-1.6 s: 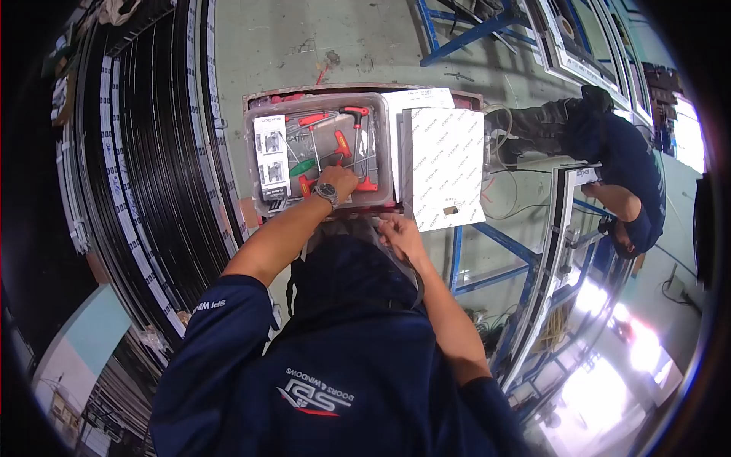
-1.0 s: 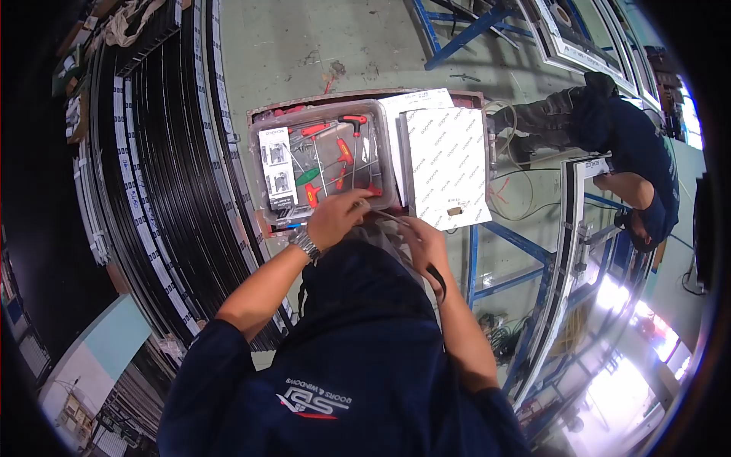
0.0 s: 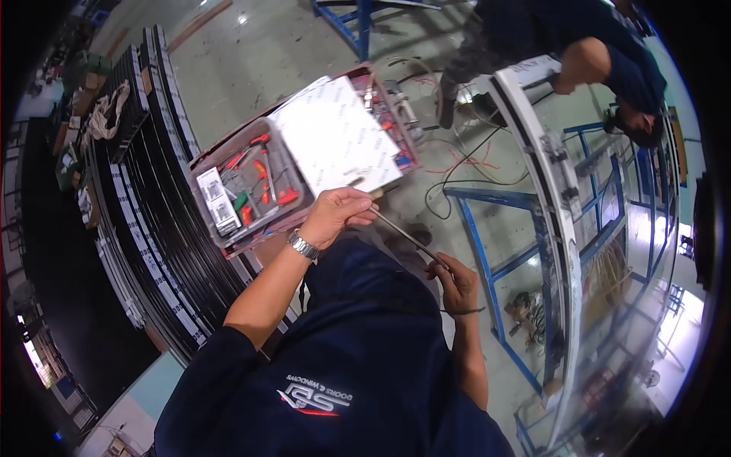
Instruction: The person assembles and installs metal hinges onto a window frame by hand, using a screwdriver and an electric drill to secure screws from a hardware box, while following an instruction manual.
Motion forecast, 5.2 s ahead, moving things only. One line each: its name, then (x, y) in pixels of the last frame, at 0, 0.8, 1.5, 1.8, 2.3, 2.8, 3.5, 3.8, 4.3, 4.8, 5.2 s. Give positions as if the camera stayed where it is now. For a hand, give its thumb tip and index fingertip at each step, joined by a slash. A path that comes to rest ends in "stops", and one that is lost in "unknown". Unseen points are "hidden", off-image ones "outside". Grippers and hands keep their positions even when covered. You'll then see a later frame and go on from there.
long metal hex key: (405, 235) (568, 214) (566, 196) (569, 202) (568, 201) (569, 203) (569, 198) (567, 201) (572, 193) (572, 194) (567, 196)
left hand: (365, 200)/(371, 198) (567, 180)/(566, 181) (566, 178)/(566, 185) (569, 179)/(566, 187) (569, 179)/(564, 186) stops
right hand: (437, 267)/(431, 255) (572, 247)/(564, 238) (574, 219)/(566, 216) (569, 221)/(571, 219) (576, 221)/(566, 226) (581, 226)/(569, 227) (575, 222)/(576, 226) (574, 225)/(565, 225) (583, 220)/(592, 217) (586, 215)/(583, 216) (574, 222)/(565, 229)

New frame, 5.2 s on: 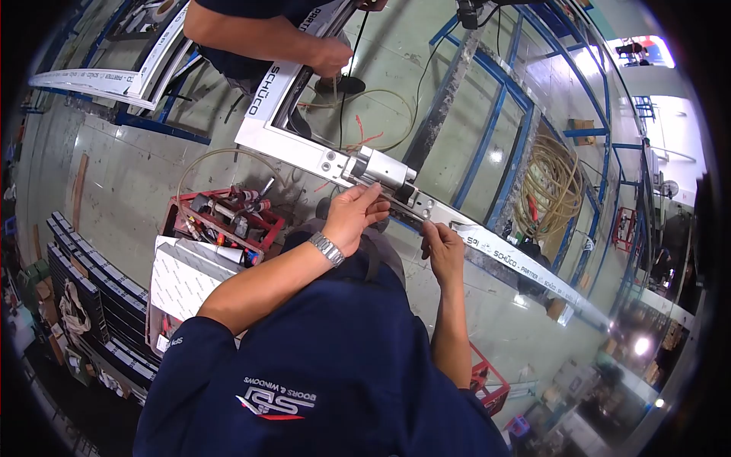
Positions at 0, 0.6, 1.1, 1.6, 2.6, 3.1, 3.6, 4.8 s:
long metal hex key: (396, 205) (397, 210) (402, 209) (403, 209) (409, 221) (402, 221) (402, 215) (401, 211)
right hand: (426, 224)/(422, 234) (419, 233)/(420, 220) (435, 215)/(423, 225) (436, 222)/(424, 235) (426, 229)/(435, 216) (431, 224)/(422, 240) (431, 227)/(420, 232) (433, 220)/(419, 233)

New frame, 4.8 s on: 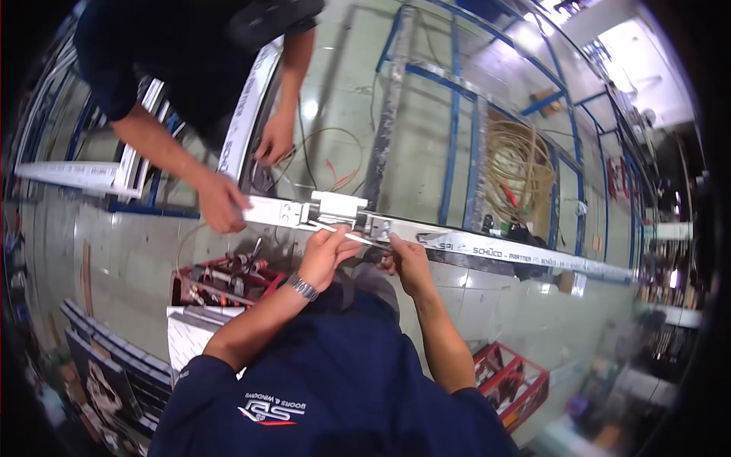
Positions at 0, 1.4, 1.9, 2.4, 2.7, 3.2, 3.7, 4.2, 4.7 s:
right hand: (392, 238)/(385, 253) (387, 249)/(395, 238) (392, 244)/(389, 241) (388, 242)/(389, 241) (387, 243)/(388, 255) stops

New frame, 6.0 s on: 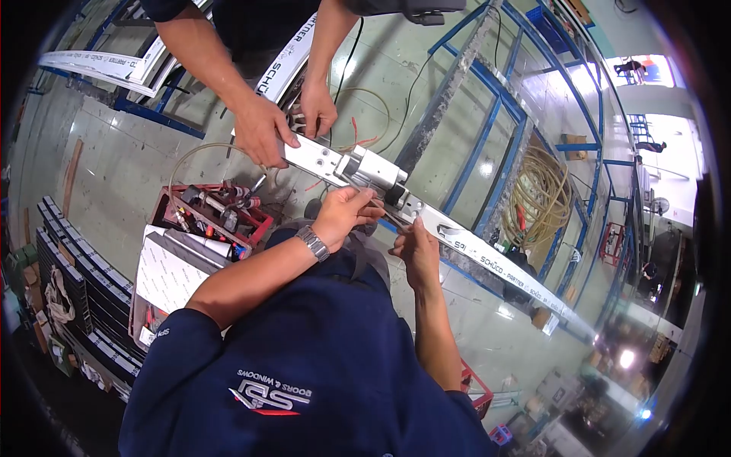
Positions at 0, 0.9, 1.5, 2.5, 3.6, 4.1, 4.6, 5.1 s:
long metal hex key: (388, 214) (389, 215) (388, 251) hidden hidden hidden hidden hidden
red and black T-handle hex driver: hidden hidden hidden (188, 324) (188, 324) (186, 306) (183, 264) (488, 130)
left hand: (369, 190)/(377, 198) (371, 195)/(377, 200) (358, 239)/(365, 235) (178, 337)/(176, 336) (171, 317)/(173, 317) (177, 310)/(178, 312) (224, 312)/(225, 306) (461, 160)/(457, 155)
right hand: (420, 218)/(404, 230) (419, 223)/(403, 232) (415, 251)/(403, 259) (336, 315)/(342, 310) (308, 327)/(313, 317) (351, 303)/(352, 291) (399, 297)/(412, 272) (505, 130)/(505, 113)

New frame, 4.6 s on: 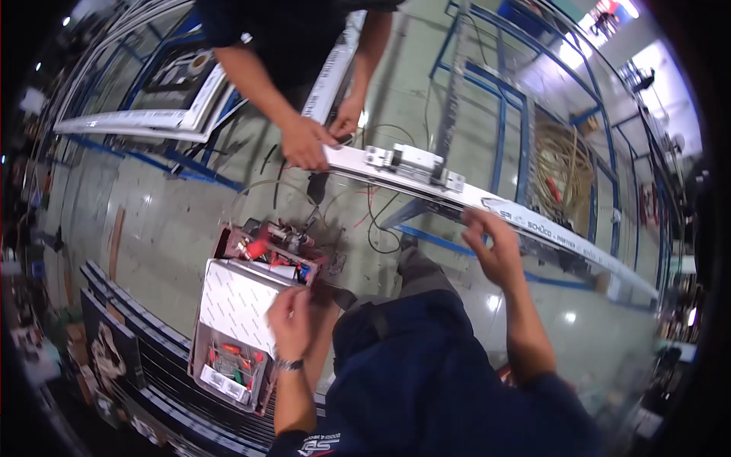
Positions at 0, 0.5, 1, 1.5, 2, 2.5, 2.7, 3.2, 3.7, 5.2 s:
red and black T-handle hex driver: (260, 251) (490, 103) (461, 120) (452, 124) (454, 121) (455, 124) (454, 120) (454, 121) stops
left hand: (301, 298)/(302, 293) (479, 132)/(475, 130) (458, 146)/(452, 147) (455, 148)/(448, 154) (455, 149)/(451, 156) (457, 146)/(454, 151) (457, 145)/(454, 151) (458, 144)/(455, 151) (460, 142)/(455, 150) (450, 150)/(447, 157)
right hand: (464, 237)/(468, 211) (501, 95)/(496, 83) (466, 112)/(455, 106) (450, 117)/(446, 114) (450, 111)/(446, 109) (447, 107)/(446, 109) (449, 102)/(441, 104) (444, 96)/(446, 112) (443, 104)/(452, 116) (452, 111)/(451, 104)

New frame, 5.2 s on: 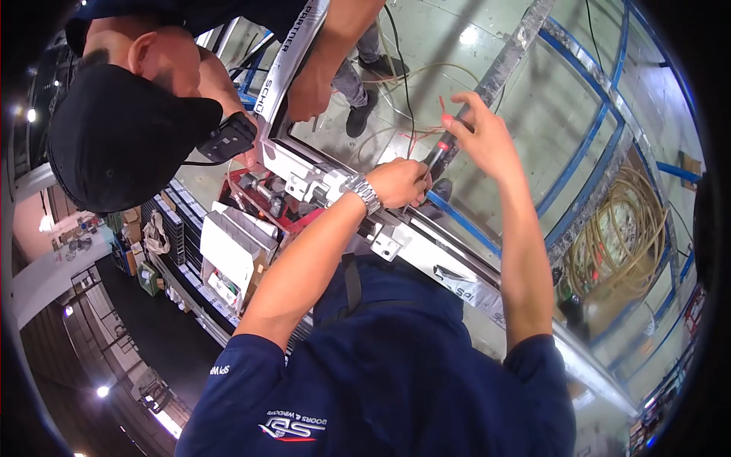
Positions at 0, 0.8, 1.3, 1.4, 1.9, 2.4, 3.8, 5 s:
left hand: (425, 185)/(423, 189) (427, 186)/(419, 192) (427, 190)/(419, 197) (429, 188)/(420, 194) (431, 183)/(421, 191) (368, 150)/(369, 143) (431, 187)/(420, 192) (428, 185)/(420, 186)
right hand: (448, 126)/(461, 108) (449, 118)/(456, 110) (470, 108)/(451, 120) (462, 101)/(449, 123) (440, 112)/(438, 121) (451, 115)/(452, 127) (450, 115)/(445, 122) (444, 110)/(457, 131)

